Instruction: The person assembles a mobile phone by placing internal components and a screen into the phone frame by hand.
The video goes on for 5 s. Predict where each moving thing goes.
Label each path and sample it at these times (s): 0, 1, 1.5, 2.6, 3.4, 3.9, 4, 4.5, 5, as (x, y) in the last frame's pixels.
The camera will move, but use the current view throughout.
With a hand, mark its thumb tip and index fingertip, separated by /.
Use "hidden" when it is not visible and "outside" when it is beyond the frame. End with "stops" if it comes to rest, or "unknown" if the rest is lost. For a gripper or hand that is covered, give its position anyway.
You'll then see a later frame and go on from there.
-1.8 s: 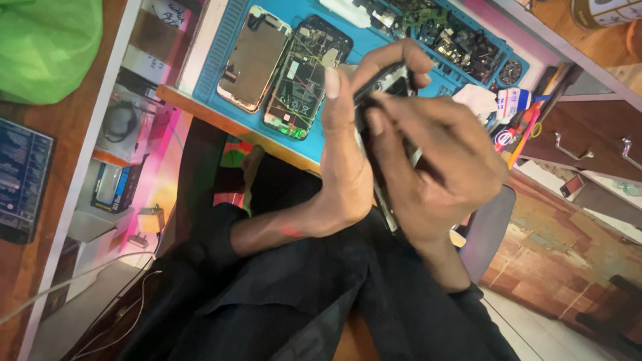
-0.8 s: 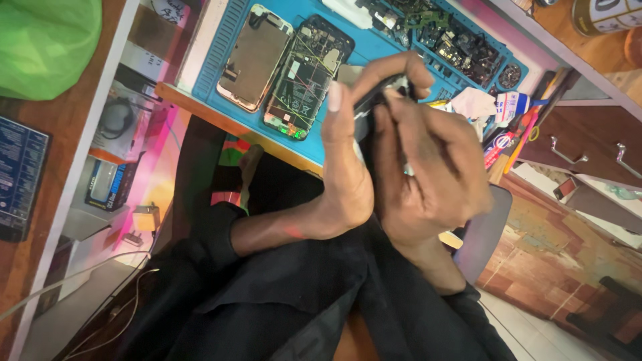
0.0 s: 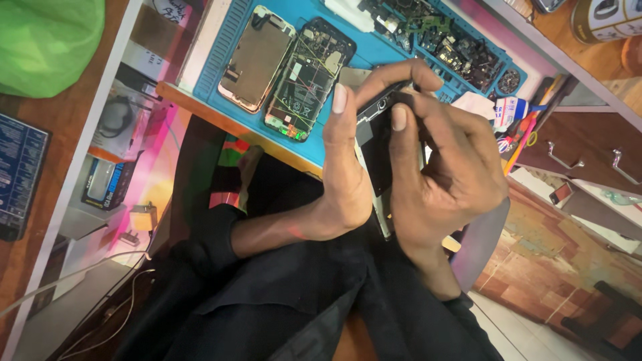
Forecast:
phone frame with black and silver plate: (381, 158) (382, 165) (380, 168) (376, 171) (378, 172) (380, 169) stops
small black pad: (401, 99) (403, 104) (388, 116) hidden hidden (380, 114) (385, 111) (395, 101) (401, 106)
left hand: (332, 89)/(423, 100) (336, 97)/(423, 108) (343, 103)/(422, 109) (334, 104)/(416, 108) (344, 96)/(426, 107) (344, 88)/(427, 99) (348, 88)/(427, 101) (341, 94)/(417, 101) (342, 91)/(423, 105)
right hand: (401, 109)/(417, 99) (400, 112)/(419, 97) (392, 121)/(406, 109) (393, 130)/(405, 119) (389, 130)/(401, 119) (384, 122)/(401, 112) (387, 120)/(405, 107) (397, 110)/(414, 102) (400, 113)/(415, 108)

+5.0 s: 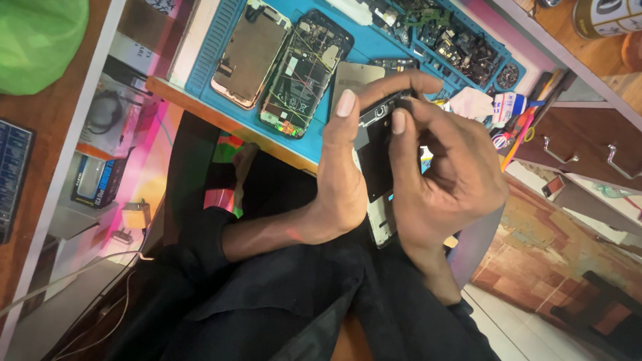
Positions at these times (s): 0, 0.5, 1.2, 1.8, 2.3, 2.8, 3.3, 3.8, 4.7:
phone frame with black and silver plate: (381, 168) (379, 171) (372, 169) (366, 165) (369, 168) (384, 170) (377, 170) (383, 172) (386, 173)
small black pad: (402, 104) (387, 112) (381, 113) (377, 115) (375, 115) (396, 114) (378, 118) (394, 116) hidden
left hand: (341, 89)/(426, 104) (340, 101)/(425, 109) (340, 101)/(416, 106) (346, 103)/(412, 105) (342, 98)/(422, 85) (349, 90)/(436, 92) (343, 90)/(430, 92) (345, 90)/(434, 96) (341, 82)/(429, 96)
right hand: (401, 112)/(416, 107) (394, 118)/(410, 109) (385, 121)/(406, 108) (368, 128)/(382, 115) (381, 124)/(397, 110) (396, 124)/(411, 115) (382, 126)/(399, 116) (394, 126)/(404, 118) (437, 132)/(438, 119)

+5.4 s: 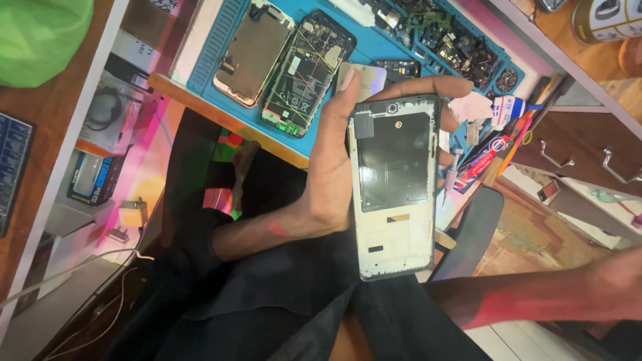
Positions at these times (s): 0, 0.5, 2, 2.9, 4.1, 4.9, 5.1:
phone frame with black and silver plate: (394, 187) (400, 177) (391, 173) (376, 171) (374, 173) (379, 167) (374, 168)
small black pad: hidden hidden (414, 109) (385, 114) (369, 121) (391, 103) (374, 111)
left hand: (342, 71)/(444, 102) (350, 80)/(454, 98) (353, 91)/(441, 96) (339, 92)/(428, 98) (339, 83)/(428, 102) (321, 77)/(422, 96) (326, 75)/(425, 93)
right hand: (640, 248)/(640, 239) (604, 168)/(615, 147) (414, 119)/(433, 109) (388, 119)/(405, 108) (377, 131)/(392, 117) (391, 113)/(407, 102) (376, 121)/(396, 111)

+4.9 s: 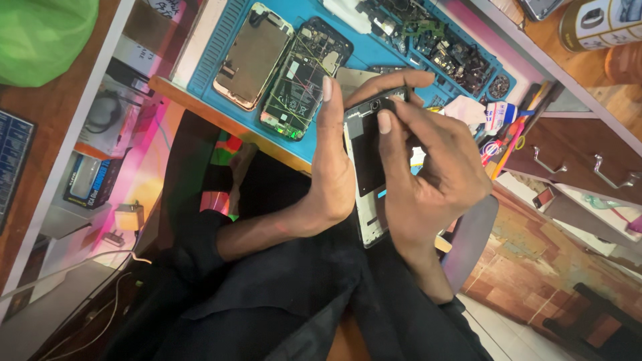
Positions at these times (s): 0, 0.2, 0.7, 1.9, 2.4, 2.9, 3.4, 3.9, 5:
phone frame with black and silver plate: (376, 166) (371, 168) (362, 165) (366, 168) (362, 164) (362, 164) (362, 145) (363, 164) (358, 167)
small black pad: (386, 105) (370, 112) hidden (368, 120) (361, 118) (366, 114) (364, 117) (362, 121) (349, 122)
left hand: (319, 80)/(417, 98) (323, 78)/(419, 96) (330, 89)/(411, 97) (332, 87)/(415, 92) (310, 86)/(395, 97) (317, 86)/(400, 99) (323, 94)/(395, 113) (329, 93)/(403, 108) (320, 96)/(391, 106)
right hand: (386, 115)/(402, 104) (372, 123)/(391, 112) (360, 133)/(374, 120) (372, 129)/(388, 116) (364, 129)/(374, 117) (367, 124)/(379, 113) (346, 141)/(356, 125) (366, 131)/(380, 115) (355, 135)/(365, 118)

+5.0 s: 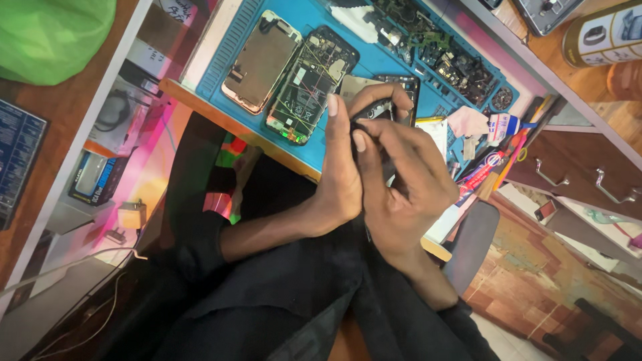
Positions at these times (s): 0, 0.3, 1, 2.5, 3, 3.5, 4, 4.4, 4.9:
phone frame with black and silver plate: (364, 170) (361, 171) (367, 180) (363, 179) (378, 182) (375, 180) (373, 188) (386, 188) (385, 180)
small black pad: (357, 126) (358, 124) (361, 120) (348, 132) (377, 124) (366, 125) (381, 122) (395, 120) (414, 116)
left hand: (330, 100)/(398, 112) (321, 97)/(394, 116) (315, 89)/(397, 108) (319, 97)/(391, 115) (327, 95)/(413, 108) (329, 94)/(414, 115) (339, 114)/(380, 107) (358, 93)/(433, 97) (360, 106)/(402, 109)
right hand: (362, 139)/(373, 122) (353, 143)/(360, 126) (365, 130)/(376, 113) (352, 139)/(358, 122) (378, 136)/(391, 114) (370, 137)/(383, 122) (363, 136)/(368, 128) (407, 122)/(419, 111) (414, 124)/(433, 108)

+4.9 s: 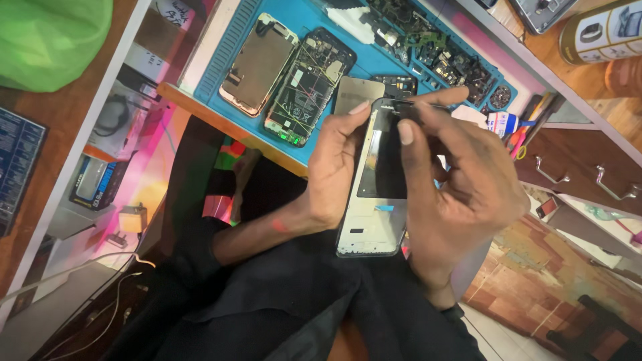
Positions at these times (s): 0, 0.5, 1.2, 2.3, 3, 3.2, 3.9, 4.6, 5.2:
phone frame with black and silver plate: (381, 178) (375, 182) (369, 186) (368, 187) (363, 192) (368, 189) (371, 187) (371, 192) (368, 193)
small black pad: (407, 113) (385, 112) (370, 122) (384, 111) (382, 114) (382, 114) (387, 110) (388, 113) hidden
left hand: (355, 105)/(397, 107) (353, 114)/(388, 113) (369, 157)/(367, 110) (371, 148)/(376, 107) (356, 115)/(391, 128) (361, 115)/(395, 123) (361, 112)/(402, 120) (359, 118)/(403, 127) (376, 167)/(371, 110)
right hand: (407, 121)/(426, 105) (390, 118)/(410, 102) (372, 125)/(381, 109) (386, 120)/(396, 105) (369, 131)/(379, 119) (383, 120)/(392, 104) (394, 114)/(407, 102) (395, 119)/(409, 102) (390, 138)/(398, 124)

